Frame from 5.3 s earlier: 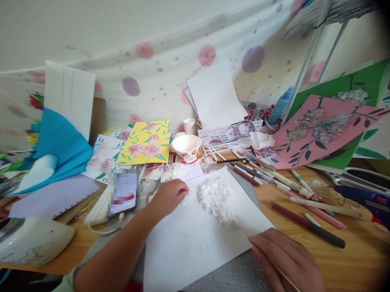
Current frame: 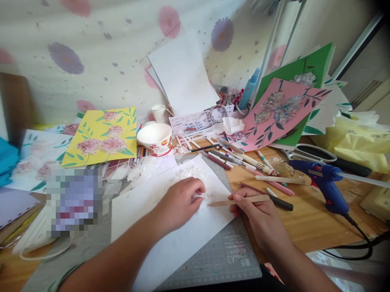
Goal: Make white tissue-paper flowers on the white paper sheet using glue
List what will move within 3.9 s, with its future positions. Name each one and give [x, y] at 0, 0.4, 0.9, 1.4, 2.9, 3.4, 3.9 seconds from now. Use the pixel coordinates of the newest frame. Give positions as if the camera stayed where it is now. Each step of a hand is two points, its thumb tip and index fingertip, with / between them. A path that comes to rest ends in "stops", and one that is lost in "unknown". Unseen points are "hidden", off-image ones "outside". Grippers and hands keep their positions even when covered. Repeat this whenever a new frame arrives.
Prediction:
wooden craft stick: [239, 201] [240, 202] [241, 202] [241, 204] [234, 246] [252, 234] [257, 204]
white paper sheet with tissue flower: [171, 219] [171, 219] [171, 219] [171, 219] [171, 219] [171, 219] [176, 231]
small white tissue piece: hidden hidden [150, 205] [147, 207] [183, 207] [157, 215] hidden
left hand: [194, 194]/[197, 194] [151, 190]/[154, 187] [153, 200]/[151, 199] [145, 195]/[145, 198] [188, 201]/[192, 205] [159, 223]/[164, 209] [158, 214]/[161, 217]
right hand: [233, 194]/[230, 200] [234, 196]/[230, 200] [232, 197]/[230, 202] [232, 197]/[231, 202] [224, 231]/[213, 234] [240, 225]/[233, 229] [257, 196]/[247, 199]

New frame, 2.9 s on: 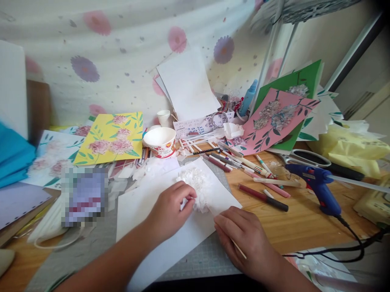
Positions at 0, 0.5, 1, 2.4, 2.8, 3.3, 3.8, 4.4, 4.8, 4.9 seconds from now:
wooden craft stick: [232, 239] [248, 227] [253, 202] [229, 249] [229, 252] [236, 253] [229, 240] [237, 229] [234, 230] [238, 224]
white paper sheet with tissue flower: [174, 217] [174, 217] [178, 227] [161, 219] stops
small white tissue piece: [185, 204] [160, 212] hidden [177, 244] [190, 237] [194, 232] [191, 228] hidden hidden hidden
left hand: [190, 199]/[193, 202] [162, 219]/[167, 206] [161, 210]/[164, 214] [175, 246]/[174, 253] [187, 244]/[188, 250] [188, 230]/[190, 237] [183, 230]/[184, 234] [169, 233]/[179, 220] [172, 249]/[186, 228] [170, 249]/[183, 230]
right hand: [222, 226]/[213, 228] [237, 220]/[231, 223] [254, 195]/[244, 197] [221, 247]/[213, 251] [219, 252]/[212, 257] [230, 252]/[220, 254] [216, 239]/[211, 243] [227, 226]/[224, 228] [223, 227]/[222, 228] [231, 221]/[229, 221]

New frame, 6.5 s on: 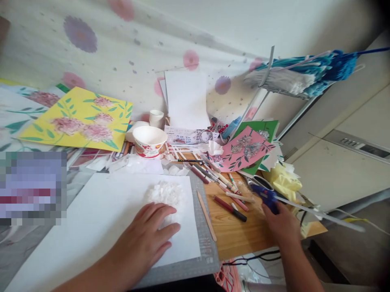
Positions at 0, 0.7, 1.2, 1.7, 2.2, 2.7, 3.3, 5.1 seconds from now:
blue hot glue gun: [267, 196] [210, 252] [208, 247] [208, 243] [211, 243] [215, 249] [207, 246] [208, 249]
left hand: [169, 233]/[180, 229] [173, 226]/[176, 232] stops
right hand: [264, 201]/[270, 205] [212, 259]/[208, 264] [212, 252]/[214, 260] [215, 251]/[214, 255] [218, 251]/[218, 256] [223, 258]/[225, 263] [217, 258]/[215, 261] [217, 260]/[216, 264]

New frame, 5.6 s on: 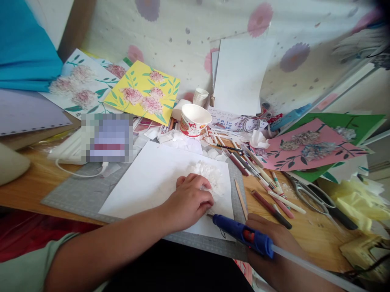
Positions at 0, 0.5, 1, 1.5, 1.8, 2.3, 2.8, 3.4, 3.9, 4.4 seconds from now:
wooden craft stick: [241, 200] [241, 200] [241, 200] [241, 200] [241, 200] [241, 200] [241, 200] [241, 200] [241, 200] [244, 192]
blue hot glue gun: [248, 240] [248, 241] [250, 242] [245, 231] [247, 237] [254, 240] [267, 234] [325, 211] [337, 218] [337, 218]
left hand: [208, 204]/[212, 210] [208, 203]/[212, 209] [209, 204]/[212, 209] [210, 204]/[212, 208] [209, 204]/[212, 208] [209, 202]/[212, 208] [207, 203]/[213, 209] [204, 192]/[208, 195] [199, 190]/[203, 192] [205, 151]/[211, 150]

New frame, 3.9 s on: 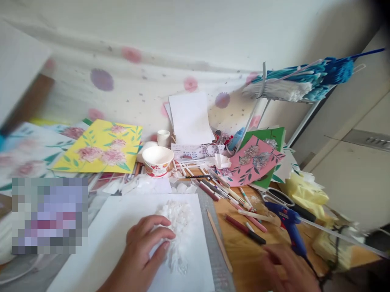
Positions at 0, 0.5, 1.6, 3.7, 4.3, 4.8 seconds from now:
wooden craft stick: [219, 240] [218, 221] outside [256, 269] [225, 243] [209, 232]
small white tissue piece: hidden [180, 187] [171, 282] hidden hidden hidden
small white tissue piece: hidden hidden hidden [192, 188] [181, 252] [180, 255]
left hand: [166, 240]/[172, 241] [171, 192]/[178, 188] [172, 278]/[173, 288] [193, 192]/[194, 194] [185, 257]/[188, 261] [181, 266]/[186, 262]
right hand: [263, 255]/[261, 251] [228, 240]/[212, 224] outside [255, 272]/[246, 259] [222, 241]/[216, 243] [206, 223]/[205, 234]

